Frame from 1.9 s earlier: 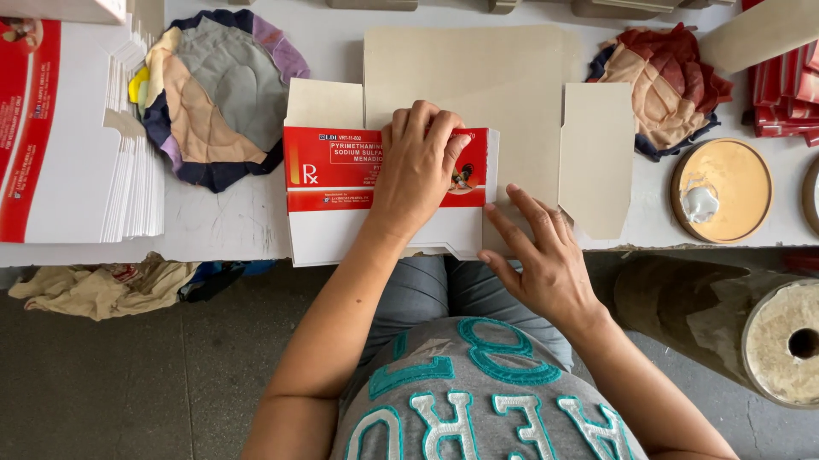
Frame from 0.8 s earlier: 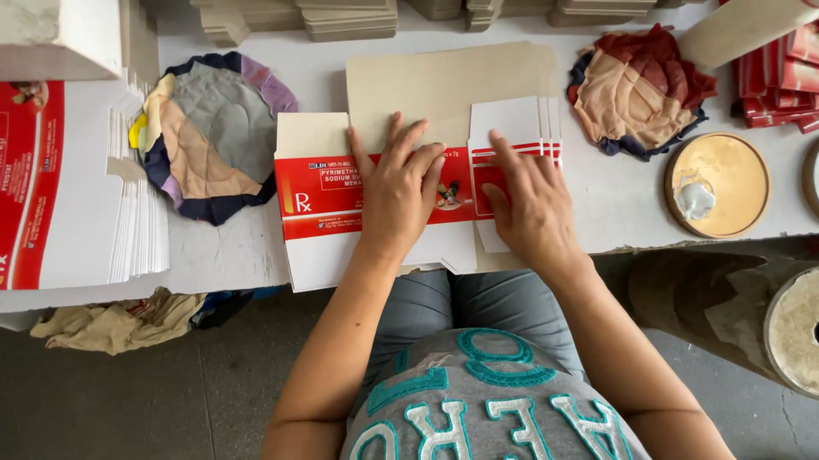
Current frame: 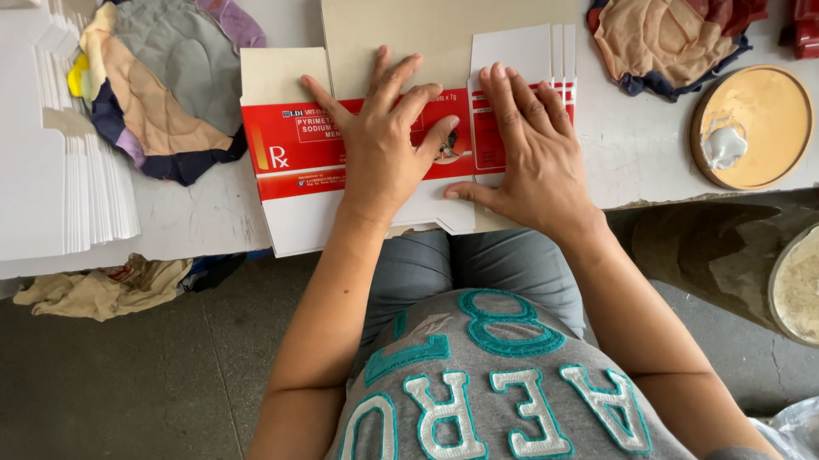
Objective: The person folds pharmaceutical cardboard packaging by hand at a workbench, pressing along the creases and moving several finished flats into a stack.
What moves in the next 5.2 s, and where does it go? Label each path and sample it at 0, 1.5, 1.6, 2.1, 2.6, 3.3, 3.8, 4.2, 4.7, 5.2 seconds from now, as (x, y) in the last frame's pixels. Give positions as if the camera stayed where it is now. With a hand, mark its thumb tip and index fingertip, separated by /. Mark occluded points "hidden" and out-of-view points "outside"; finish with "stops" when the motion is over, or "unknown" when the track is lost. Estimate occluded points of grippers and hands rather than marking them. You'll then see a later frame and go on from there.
red and white medicine carton flat: (416, 121) (424, 133) (422, 130) (387, 223) hidden hidden hidden hidden hidden hidden
red and white medicine carton flat: hidden hidden outside (440, 88) (447, 117) (447, 117) (441, 119) (435, 109) (442, 111) (434, 114)
left hand: (455, 120)/(436, 96) (496, 202)/(477, 87) (494, 201)/(475, 89) (418, 151)/(424, 119) (305, 110)/(296, 59) (360, 135)/(337, 74) (451, 111)/(443, 76) (463, 104)/(444, 75) (472, 105)/(451, 77) (463, 110)/(449, 77)

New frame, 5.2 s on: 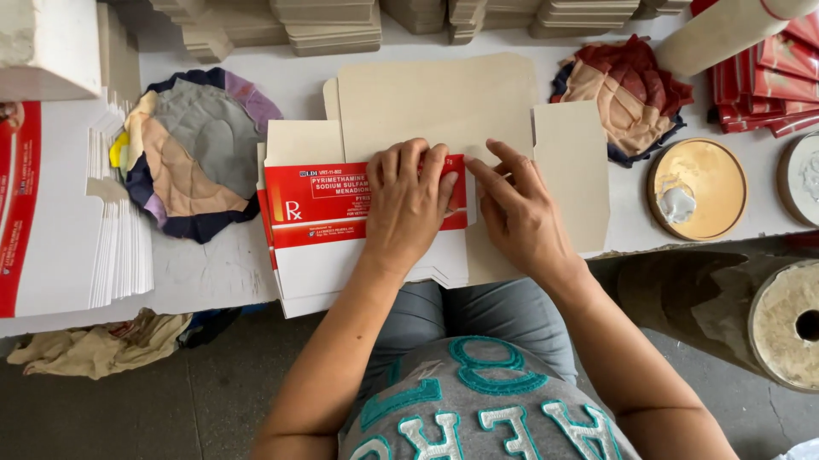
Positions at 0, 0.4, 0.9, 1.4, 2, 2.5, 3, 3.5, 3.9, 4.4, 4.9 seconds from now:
gray, beige and purple patchwork cloth: (196, 153) (196, 153) (196, 153) (196, 153) (196, 153) (196, 153) (206, 141) (430, 200) (431, 214) (435, 274) (237, 160)
left hand: (454, 175)/(441, 149) (455, 173)/(441, 148) (455, 171)/(440, 148) (449, 173)/(442, 153) (453, 179)/(444, 155) (465, 184)/(448, 151) (255, 155)/(249, 116) (455, 195)/(439, 150) (477, 220)/(460, 161) (481, 288)/(465, 245) (315, 191)/(296, 135)
right hand: (487, 191)/(470, 159) (492, 230)/(469, 201) (500, 254)/(476, 228) (592, 203)/(631, 148) (475, 213)/(491, 147) (451, 250)/(497, 142) (494, 203)/(499, 147) (496, 207)/(509, 148) (497, 214)/(523, 151) (504, 205)/(503, 152) (479, 214)/(514, 145)

